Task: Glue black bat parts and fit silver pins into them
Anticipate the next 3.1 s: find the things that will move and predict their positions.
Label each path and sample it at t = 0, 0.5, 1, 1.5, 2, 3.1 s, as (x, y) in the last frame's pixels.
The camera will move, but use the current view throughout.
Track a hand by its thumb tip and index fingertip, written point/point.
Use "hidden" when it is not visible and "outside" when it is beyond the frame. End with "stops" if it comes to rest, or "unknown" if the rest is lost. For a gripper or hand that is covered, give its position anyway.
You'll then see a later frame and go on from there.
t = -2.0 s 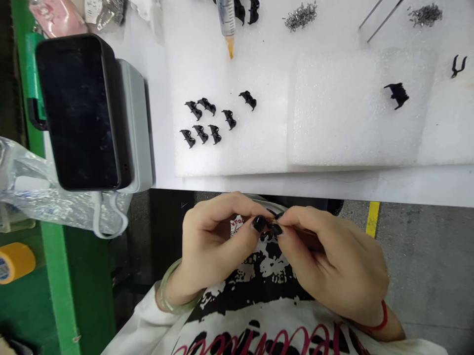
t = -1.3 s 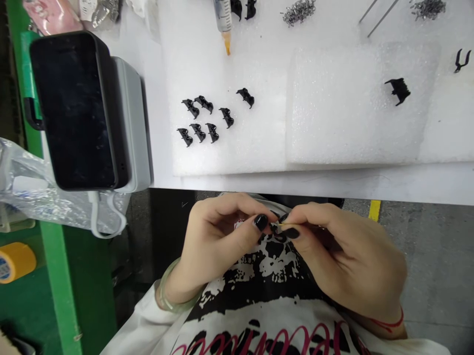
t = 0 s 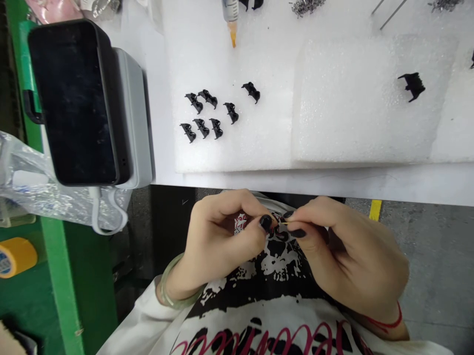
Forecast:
wooden toothpick: (284, 223) (277, 222) (274, 221) (279, 223) (264, 101) outside
metal tweezers with yellow end: (390, 10) (390, 10) (390, 10) (390, 10) (390, 10) outside
left hand: (268, 217)/(274, 231) (266, 216)/(273, 230) (257, 216)/(259, 232) (260, 217)/(259, 235) (238, 218)/(238, 239) (388, 73)/(396, 89)
right hand: (294, 216)/(289, 225) (284, 219)/(279, 223) (285, 220)/(275, 223) (285, 221)/(279, 220) (282, 84)/(272, 98) outside

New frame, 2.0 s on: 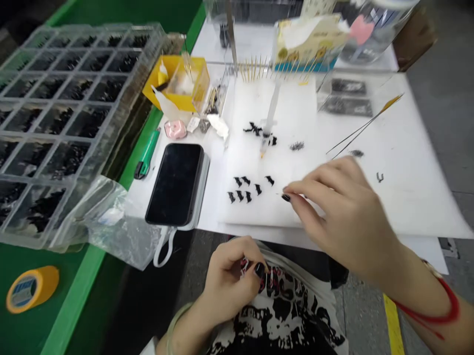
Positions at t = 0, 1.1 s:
wooden toothpick: (282, 194) (290, 143)
metal tweezers with yellow end: (364, 126) (346, 155)
left hand: (264, 259)/(262, 277) (338, 186)/(343, 194)
right hand: (291, 190)/(286, 193) (357, 143)/(349, 142)

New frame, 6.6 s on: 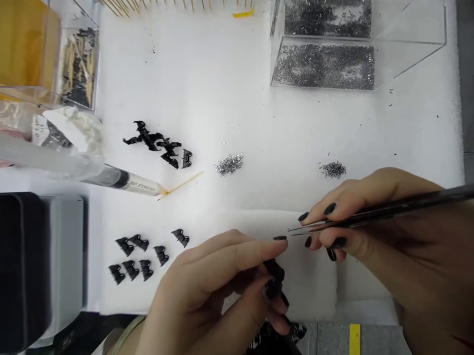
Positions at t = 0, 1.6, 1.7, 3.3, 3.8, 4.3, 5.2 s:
small black bat part: (275, 271) (281, 281) (281, 281) hidden (273, 268) (264, 266) (262, 267)
metal tweezers with yellow end: (396, 208) (398, 192) (398, 191) (386, 190) hidden hidden hidden
right hand: (309, 227)/(309, 203) (318, 212)/(333, 223) (320, 210)/(336, 221) (312, 212)/(323, 215) unknown

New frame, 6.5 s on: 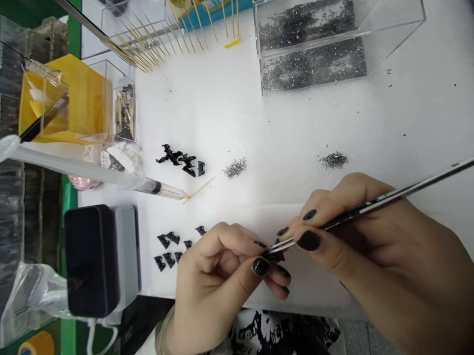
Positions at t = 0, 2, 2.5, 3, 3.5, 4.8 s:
metal tweezers with yellow end: (378, 203) (302, 115) (286, 125) (351, 188) (379, 199) (384, 174)
right hand: (294, 230)/(310, 233) (255, 151)/(266, 146) (257, 157)/(263, 150) (313, 211)/(325, 204) (297, 233)/(303, 236) (295, 231)/(295, 240)

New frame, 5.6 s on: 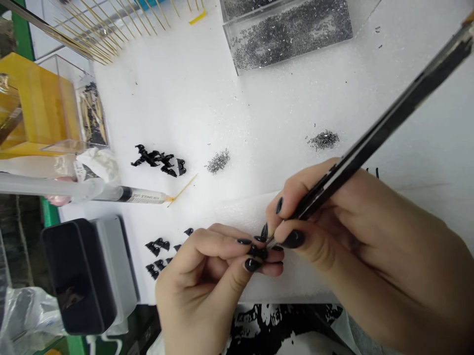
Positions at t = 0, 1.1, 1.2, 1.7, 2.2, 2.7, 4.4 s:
left hand: (255, 252)/(248, 252) (251, 253)/(250, 259) (251, 252)/(247, 256) (249, 256)/(250, 263) (251, 246)/(238, 260) (254, 252)/(241, 267) unknown

